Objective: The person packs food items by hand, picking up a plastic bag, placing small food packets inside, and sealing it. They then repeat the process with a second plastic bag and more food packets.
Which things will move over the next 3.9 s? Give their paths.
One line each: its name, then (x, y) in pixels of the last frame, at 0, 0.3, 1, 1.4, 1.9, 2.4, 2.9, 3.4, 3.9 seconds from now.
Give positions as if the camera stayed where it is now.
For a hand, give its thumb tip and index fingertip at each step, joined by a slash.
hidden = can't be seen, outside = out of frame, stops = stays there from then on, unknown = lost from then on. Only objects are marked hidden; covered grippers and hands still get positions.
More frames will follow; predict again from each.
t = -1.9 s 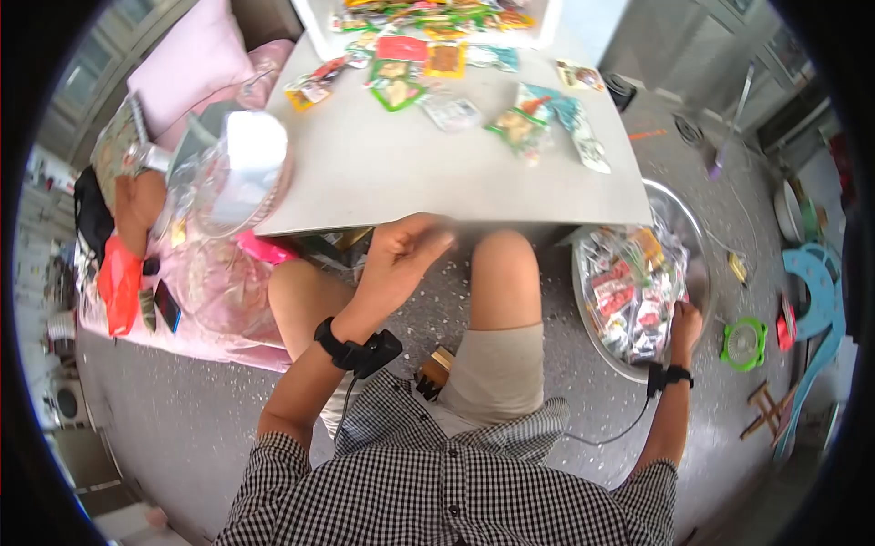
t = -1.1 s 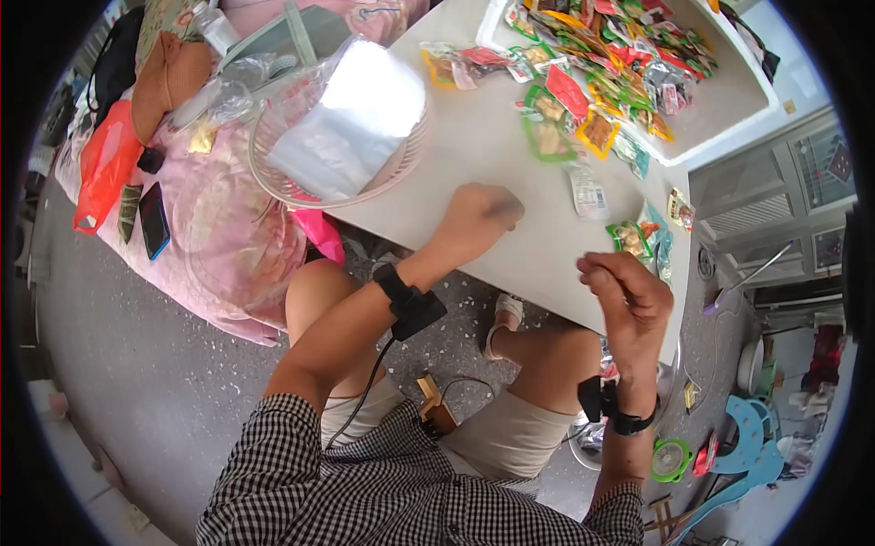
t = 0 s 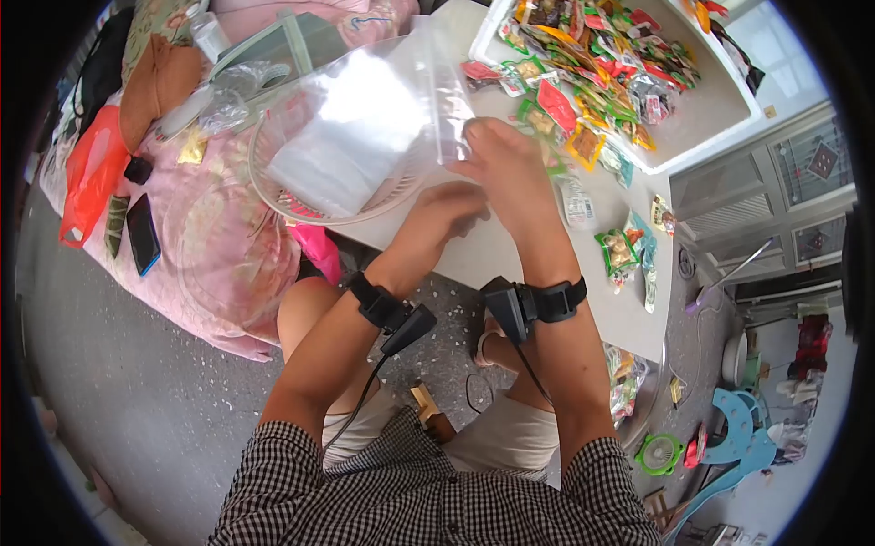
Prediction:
clear plastic zip bag: (399, 96) (514, 174) (499, 216) (494, 201) (502, 193) (490, 192) (487, 196) (502, 199) (511, 203)
left hand: (477, 202)/(484, 194) (499, 186)/(513, 174) (489, 217)/(470, 235) (532, 220)/(526, 191) (539, 240)/(538, 227) (520, 234)/(517, 231) (527, 243)/(523, 244) (534, 246)/(529, 246) (537, 239)/(532, 243)
right hand: (470, 132)/(455, 137) (545, 210)/(524, 204) (548, 231)/(543, 242) (533, 226)/(536, 233) (555, 227)/(540, 231) (550, 228)/(534, 230) (543, 231)/(532, 237) stops

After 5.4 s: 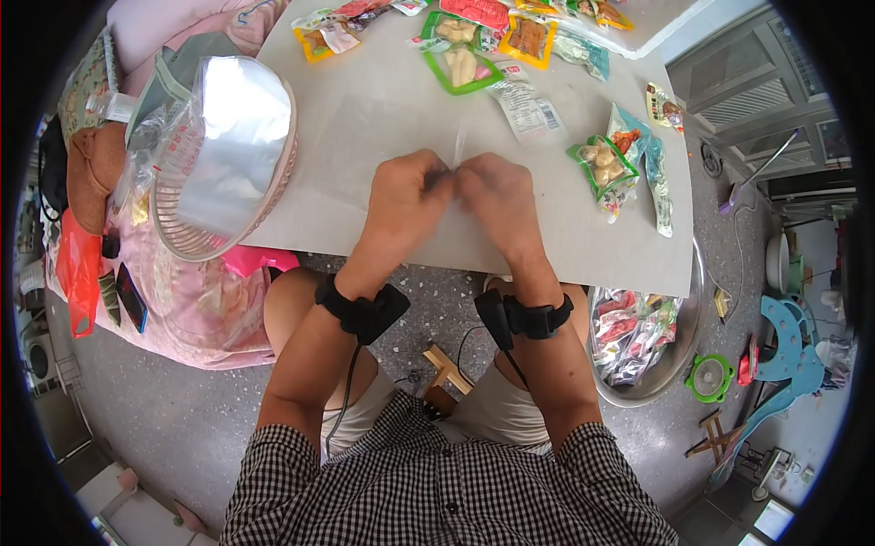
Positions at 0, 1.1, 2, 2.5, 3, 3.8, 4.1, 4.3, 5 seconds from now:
clear plastic zip bag: (386, 150) (412, 133) (389, 128) (394, 145) (378, 155) (363, 150) (381, 145) (373, 138) (383, 139)
yellow snack packet with white label: (316, 38) (316, 38) (316, 38) (316, 38) (316, 38) (391, 64) (535, 137) (535, 141) (530, 127)
left hand: (444, 179)/(443, 181) (434, 178)/(438, 160) (408, 171)/(420, 137) (424, 198)/(436, 161) (424, 210)/(425, 203) (416, 197)/(416, 195) (413, 194)/(416, 186) (414, 183)/(419, 168) (427, 187)/(425, 167)
right hand: (463, 174)/(457, 176) (465, 171)/(461, 179) (437, 178)/(445, 196) (441, 202)/(444, 198) (358, 95)/(341, 81) (435, 89)/(444, 79) (594, 139)/(588, 138) (582, 150)/(598, 153) (536, 143)/(557, 162)

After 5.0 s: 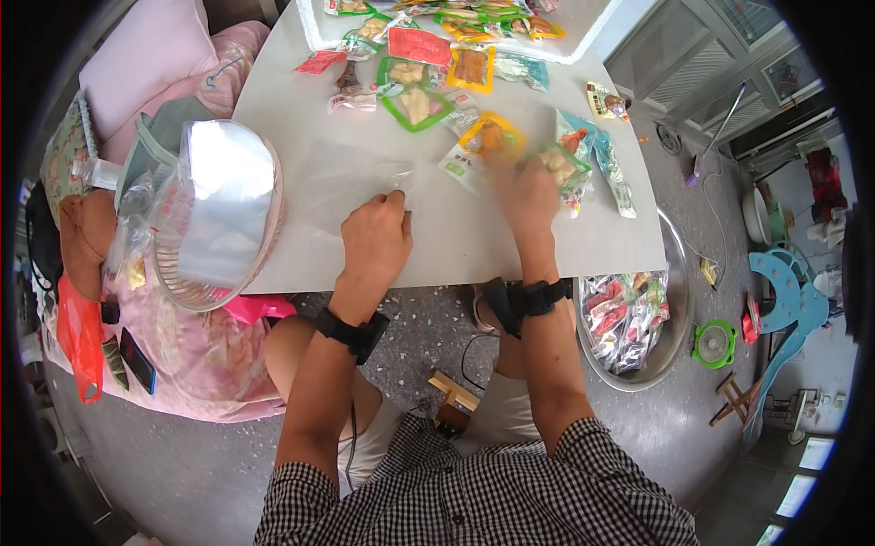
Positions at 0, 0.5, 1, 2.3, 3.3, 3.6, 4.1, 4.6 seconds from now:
clear plastic zip bag: (358, 182) (364, 184) (359, 183) (361, 186) (364, 198) (367, 196) (379, 206) (367, 197)
yellow snack packet with white label: (483, 147) (474, 146) (464, 150) stops
orange-bordered brown snack packet: (470, 67) (470, 67) (470, 67) (489, 179) (454, 234) (460, 228) (381, 204) (359, 194)
left hand: (403, 217)/(398, 200) (411, 223)/(401, 203) (410, 225)/(401, 217) (404, 208)/(397, 210) (419, 226)/(415, 221) (418, 227)/(413, 221) (433, 237)/(434, 231) (409, 215)/(406, 209)
right hand: (491, 161)/(514, 174) (487, 160)/(509, 164) (467, 129)/(513, 139) (507, 212)/(499, 207) (447, 266)/(465, 257) (495, 231)/(506, 230) (440, 242)/(430, 235) (424, 232)/(420, 243)

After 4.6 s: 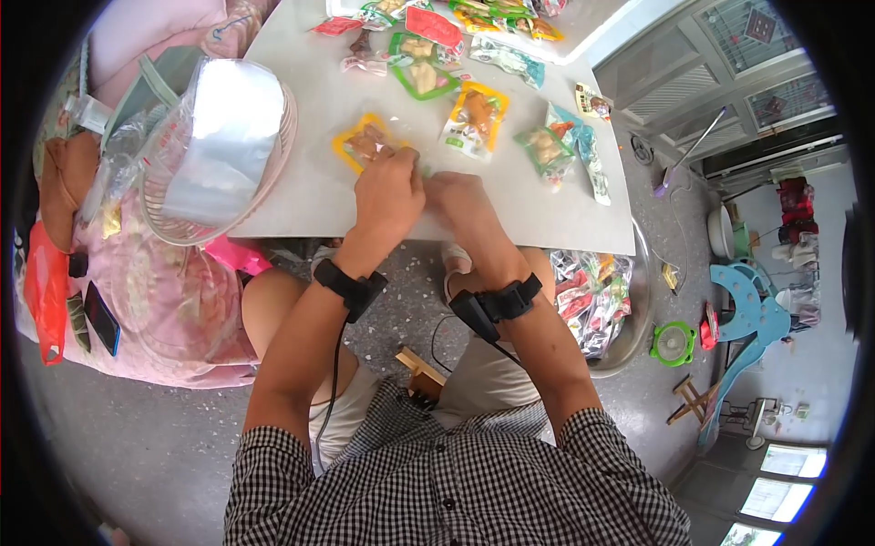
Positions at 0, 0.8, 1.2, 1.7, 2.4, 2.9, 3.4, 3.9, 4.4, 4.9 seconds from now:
yellow snack packet with white label: (474, 120) (480, 110) (486, 198) (466, 214) (443, 183) (403, 156) (363, 139) (369, 129) stops
orange-bordered brown snack packet: (368, 145) (375, 147) (373, 149) (374, 145) (370, 142) (354, 136) (344, 141) (345, 132) stops
teal and white snack packet: (507, 61) (507, 61) (507, 61) (507, 61) (507, 61) (507, 61) (507, 61) (507, 61) (492, 43) (513, 55)
left hand: (415, 168)/(412, 163) (428, 190)/(424, 179) (417, 175)/(417, 173) (413, 184)/(412, 180) (430, 197)/(435, 181) (423, 193)/(426, 182) (422, 189)/(424, 176) (421, 188)/(422, 172) (423, 195)/(429, 172) (427, 196)/(431, 173)
right hand: (426, 186)/(420, 197) (478, 126)/(495, 130) (512, 204)/(506, 195) (484, 216)/(478, 216) (472, 189)/(457, 184) (458, 189)/(451, 193) (424, 184)/(413, 186) (455, 172)/(448, 187) (500, 38)/(494, 38) (471, 33)/(473, 29)

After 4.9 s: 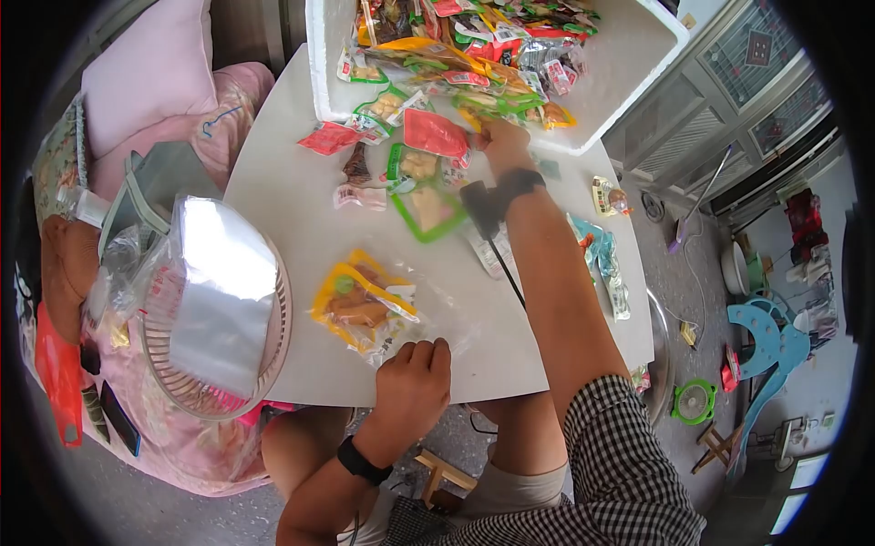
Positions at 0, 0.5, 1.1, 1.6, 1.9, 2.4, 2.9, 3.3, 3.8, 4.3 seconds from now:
clear plastic zip bag: (386, 314) (385, 328) (387, 339) (383, 339) (382, 343) (376, 341) (381, 352) (377, 339) (397, 357) (416, 372)
yellow snack packet with white label: (372, 307) (370, 317) (372, 329) (370, 331) (368, 332) (363, 329) (353, 335) (344, 336) (356, 346) hidden
orange-bordered brown snack packet: (342, 303) (342, 316) (346, 327) (341, 327) (341, 330) (336, 330) (332, 337) (324, 341) (334, 347) hidden
yellow snack packet with white label: (481, 117) (509, 199) (512, 387) (505, 367) (524, 403) (470, 413) (424, 365) (384, 343) (398, 363) (419, 393)
left hand: (440, 367)/(443, 347) (437, 369)/(439, 358) (435, 371)/(431, 365) (424, 385)/(418, 384) (418, 383)/(418, 380) (406, 371)/(407, 366) (418, 385)/(428, 371) (422, 396)/(425, 379) (365, 403)/(375, 380) (385, 410)/(391, 405)
right hand: (478, 130)/(479, 124) (544, 210)/(544, 203) (512, 409)/(514, 405) (517, 375)/(526, 319) (540, 392)/(540, 380) (489, 386)/(479, 378) (464, 372)/(460, 344) (439, 379)/(432, 366) (508, 356)/(507, 333) (488, 359)/(482, 353)

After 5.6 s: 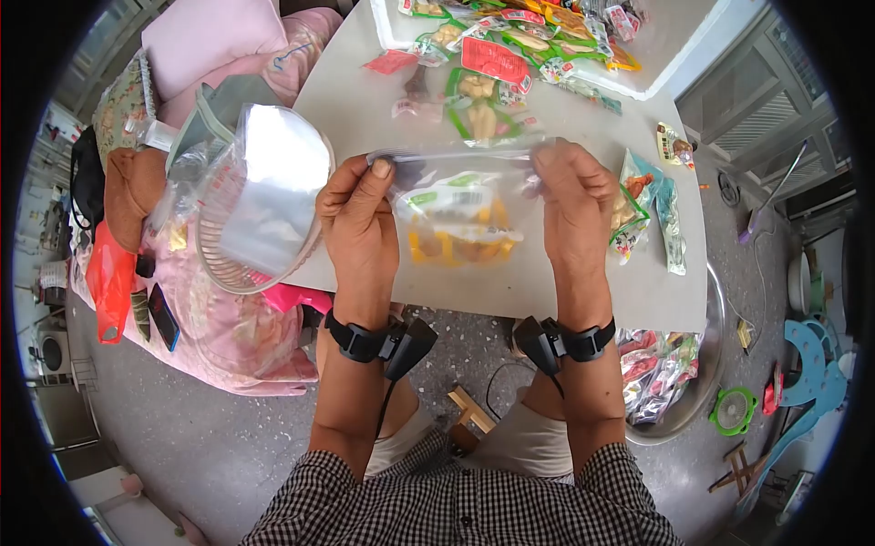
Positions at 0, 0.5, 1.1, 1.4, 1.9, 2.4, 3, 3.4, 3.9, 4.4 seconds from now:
clear plastic zip bag: (462, 207) (449, 202) (459, 207) (461, 204) (469, 208) (471, 214) (462, 219) (464, 217) (467, 221) (493, 251)
yellow snack packet with white label: (472, 225) (460, 217) (467, 224) (471, 221) (478, 226) (480, 232) (475, 236) (473, 236) (476, 235) (499, 264)
left hand: (379, 167)/(379, 155) (366, 168)/(374, 156) (426, 175)/(424, 162) (425, 177)/(420, 160) (431, 179)/(426, 164) (422, 177)/(429, 168) (451, 205)/(447, 179) (442, 202)/(435, 188) (453, 202)/(443, 191) (463, 225)/(457, 204)
right hand: (544, 149)/(531, 155) (539, 149)/(526, 149) (543, 158)/(533, 154) (518, 164)/(513, 151) (501, 177)/(496, 169) (510, 178)/(504, 173) (510, 180)/(494, 173) (511, 180)/(503, 167) (517, 180)/(515, 166) (521, 232)/(530, 231)

